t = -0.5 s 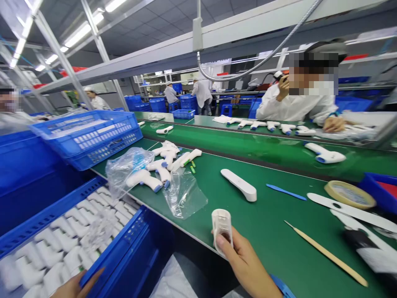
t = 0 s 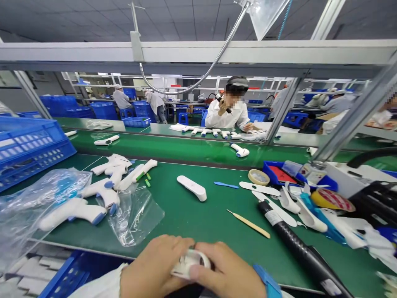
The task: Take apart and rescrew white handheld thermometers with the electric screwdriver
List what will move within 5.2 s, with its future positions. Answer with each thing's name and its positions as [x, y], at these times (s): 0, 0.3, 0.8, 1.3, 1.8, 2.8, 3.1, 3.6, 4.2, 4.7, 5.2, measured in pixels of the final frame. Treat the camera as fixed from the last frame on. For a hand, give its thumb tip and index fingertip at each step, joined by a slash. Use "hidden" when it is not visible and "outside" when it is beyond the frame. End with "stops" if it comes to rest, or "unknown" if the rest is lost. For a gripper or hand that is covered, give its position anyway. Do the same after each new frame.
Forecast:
white thermometer body: [192, 188] [192, 188] [200, 183] [211, 192] [214, 200] [214, 200] [213, 201] [214, 199] [212, 197] [209, 196] [208, 196]
spare white thermometer shell: [189, 265] [176, 202] [174, 198] [172, 194] stops
black electric screwdriver: [301, 251] [301, 251] [301, 251] [301, 251] [327, 229] [248, 169] [248, 170] [270, 173] [277, 177] [258, 180] [251, 182]
left hand: [192, 267]/[197, 249] [181, 207]/[178, 197] [195, 182]/[202, 180] [214, 182]/[221, 188] [211, 186]/[224, 191] [210, 187]/[222, 196] [209, 187]/[221, 196] [216, 187]/[223, 195] [224, 197]/[221, 194] [221, 196]/[216, 192] [222, 196]/[216, 193]

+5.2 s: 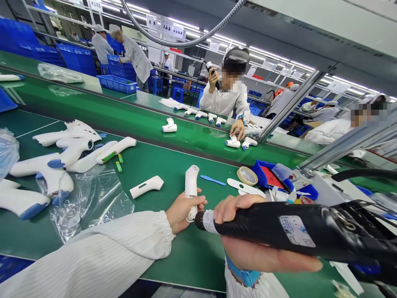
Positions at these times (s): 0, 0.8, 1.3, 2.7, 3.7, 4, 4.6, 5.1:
white thermometer body: [191, 193] [203, 204] [249, 154] [199, 210] [198, 213] [194, 207] [193, 204] [188, 199]
black electric screwdriver: [279, 225] [374, 259] hidden [291, 234] stops
wooden-handled pick tool: [224, 222] [224, 222] [224, 222] [224, 222] [224, 222] [227, 221] [259, 195] [282, 176]
blue plastic pry tool: [213, 180] [213, 180] [213, 180] [213, 180] [213, 180] [213, 180] [213, 180] [217, 172]
left hand: [207, 197]/[200, 190] [220, 216]/[213, 204] [261, 168]/[255, 161] [202, 215]/[205, 207] [195, 215]/[200, 210] [197, 200]/[193, 197] [198, 194]/[192, 192] [197, 190]/[193, 188]

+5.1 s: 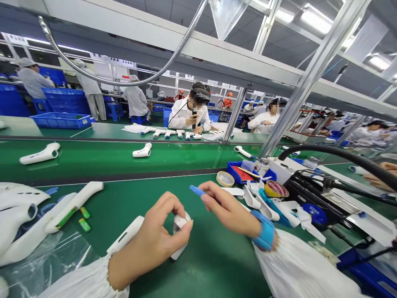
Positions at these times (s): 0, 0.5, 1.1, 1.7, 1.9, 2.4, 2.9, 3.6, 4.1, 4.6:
white thermometer body: [180, 234] [180, 236] [181, 230] [189, 245] [188, 255] [184, 249] [191, 227] [175, 221] [167, 219] [169, 210]
blue plastic pry tool: [199, 192] [196, 220] [193, 228] [208, 225] [200, 239] [209, 232] [217, 226] stops
white thermometer front cover: hidden hidden hidden hidden hidden hidden hidden [183, 234] [177, 225] [179, 212]
left hand: [186, 220]/[181, 220] [185, 220]/[182, 220] [189, 217]/[183, 218] [196, 254]/[191, 235] [195, 271]/[193, 241] [194, 243]/[195, 228] [194, 275]/[208, 259] [184, 231]/[188, 217] [176, 232]/[184, 214] [170, 205]/[174, 222]
right hand: [202, 195]/[196, 195] [204, 223]/[200, 230] [198, 237]/[196, 237] [214, 228]/[212, 229] [202, 239]/[209, 235] [199, 230]/[203, 243] [196, 232]/[186, 240] [174, 252]/[168, 243] [171, 256]/[164, 236] [170, 221]/[167, 226]

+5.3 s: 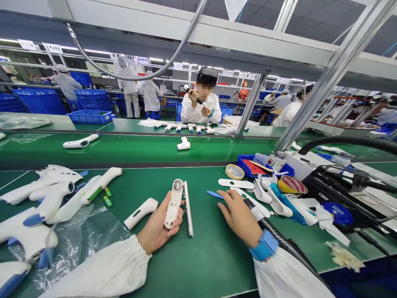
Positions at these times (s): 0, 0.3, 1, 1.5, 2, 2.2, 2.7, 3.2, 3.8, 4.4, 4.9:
white thermometer body: [174, 204] [177, 210] [185, 214] stops
black electric screwdriver: [276, 238] [276, 238] [296, 199] [230, 187] [228, 190] [229, 190] [255, 192] [244, 190] [229, 191] [242, 198] [274, 212]
white thermometer front cover: [189, 209] [191, 215] [201, 216] [201, 221] [201, 220] [201, 221] [200, 217] [200, 218] [201, 219] [202, 220] [197, 211]
left hand: [172, 192]/[185, 202] [178, 196]/[188, 206] [182, 201]/[194, 210] [181, 201]/[192, 212] [182, 201]/[193, 210] [183, 200]/[193, 210] [188, 203]/[191, 211] [195, 213]/[191, 215] [195, 216]/[191, 216] [197, 217]/[193, 216] [199, 216]/[195, 210]
right hand: [222, 203]/[218, 194] [294, 224]/[274, 215] [311, 208]/[301, 172] [254, 194]/[213, 171] [249, 197]/[211, 177] [251, 199]/[212, 180] [290, 198]/[233, 176] [275, 202]/[226, 173] [249, 201]/[212, 178] [276, 214]/[226, 182] [330, 232]/[254, 189]

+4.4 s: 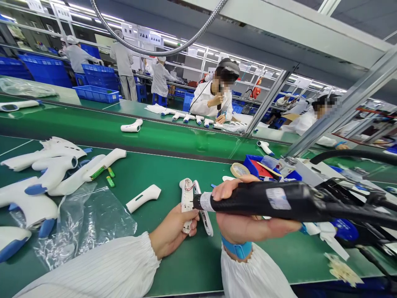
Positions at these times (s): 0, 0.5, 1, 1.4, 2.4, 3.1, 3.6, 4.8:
white thermometer body: [187, 205] [186, 203] [229, 207] [274, 160] [193, 211] [207, 208] [191, 182] [195, 187]
spare white thermometer shell: [143, 198] [143, 198] [143, 198] [143, 198] [143, 198] [143, 198] [143, 198] [181, 227]
black electric screwdriver: [261, 199] [302, 221] outside outside [246, 237] [234, 219] [226, 208] [226, 208]
white thermometer front cover: [205, 214] [200, 204] [232, 225] [278, 184] [210, 224] [212, 229] [199, 207] [207, 192]
left hand: [200, 210]/[195, 209] [202, 209]/[197, 203] [212, 211]/[226, 211] [254, 165]/[269, 162] [201, 206]/[197, 219] [212, 211]/[210, 212] [142, 199]/[138, 192] [182, 242]/[178, 216]
right hand: [307, 224]/[244, 180] [388, 258]/[280, 192] unknown

